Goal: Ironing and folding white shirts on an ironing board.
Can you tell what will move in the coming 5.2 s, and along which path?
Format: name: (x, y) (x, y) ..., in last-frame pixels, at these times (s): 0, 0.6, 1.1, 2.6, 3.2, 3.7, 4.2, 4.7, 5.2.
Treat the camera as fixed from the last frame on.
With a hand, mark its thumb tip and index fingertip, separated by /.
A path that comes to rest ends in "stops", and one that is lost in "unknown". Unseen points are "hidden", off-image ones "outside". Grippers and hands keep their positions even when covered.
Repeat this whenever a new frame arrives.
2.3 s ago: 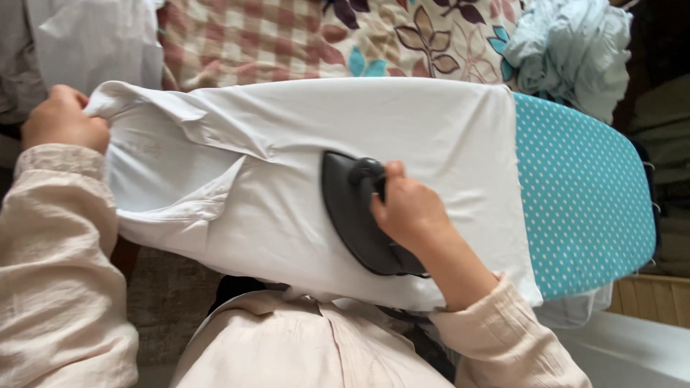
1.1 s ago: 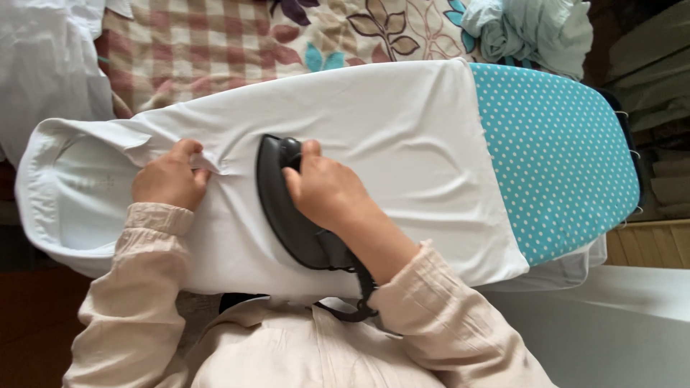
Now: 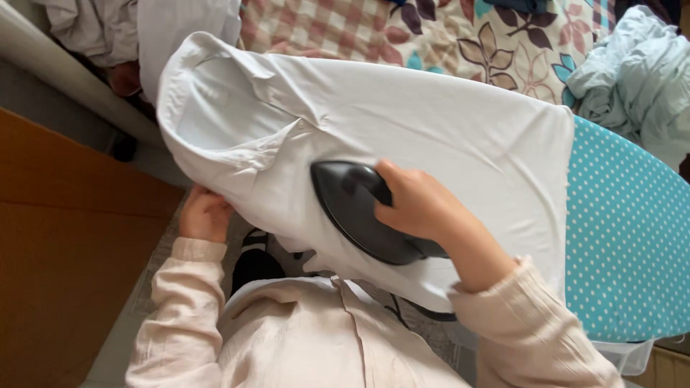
black clothes iron: (367, 211) (313, 186) (357, 226) (389, 209) (308, 154) (305, 150) (345, 175) (332, 175) (354, 187)
white polo shirt: (372, 172) (378, 158) (376, 163) (401, 169) (400, 156) (405, 159) (399, 162) (397, 159) (400, 165)
left hand: (216, 200)/(215, 172) (191, 176)/(200, 185) (197, 175)/(202, 183) (257, 129)/(241, 133) (220, 133)/(200, 121) (220, 140)/(205, 142) (221, 167)/(211, 159) (212, 164)/(213, 168) (216, 168)/(214, 171)
right hand: (379, 205)/(378, 178) (321, 174)/(319, 145) (374, 223)/(374, 195) (404, 208)/(411, 180) (321, 152)/(331, 126) (293, 124)/(316, 118) (356, 161)/(354, 120) (332, 155)/(330, 119) (359, 171)/(351, 132)

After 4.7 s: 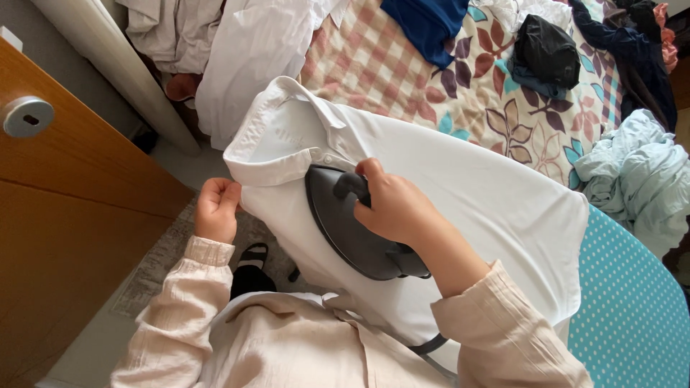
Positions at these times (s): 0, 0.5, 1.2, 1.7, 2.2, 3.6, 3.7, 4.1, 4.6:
black clothes iron: (356, 223) (373, 237) (294, 228) (417, 303) (514, 363) (453, 322) (454, 308) (533, 341) (601, 371)
white polo shirt: (408, 210) (409, 216) (393, 220) (414, 234) (414, 234) (414, 234) (414, 234) (414, 234) (398, 261)
left hand: (237, 186)/(237, 189) (240, 189)/(236, 191) (223, 253)/(228, 250) (245, 217)/(238, 202) (405, 241)/(404, 241) (405, 212)/(414, 216) (403, 212)/(413, 216) (402, 214)/(408, 216) (248, 138)/(210, 126)
right hand: (360, 205)/(363, 172) (381, 223)/(379, 186) (298, 212)/(302, 183) (436, 293)/(445, 266) (529, 353)/(543, 326) (461, 314)/(477, 286) (467, 299)/(484, 273) (562, 327)/(599, 319) (629, 332)/(664, 336)

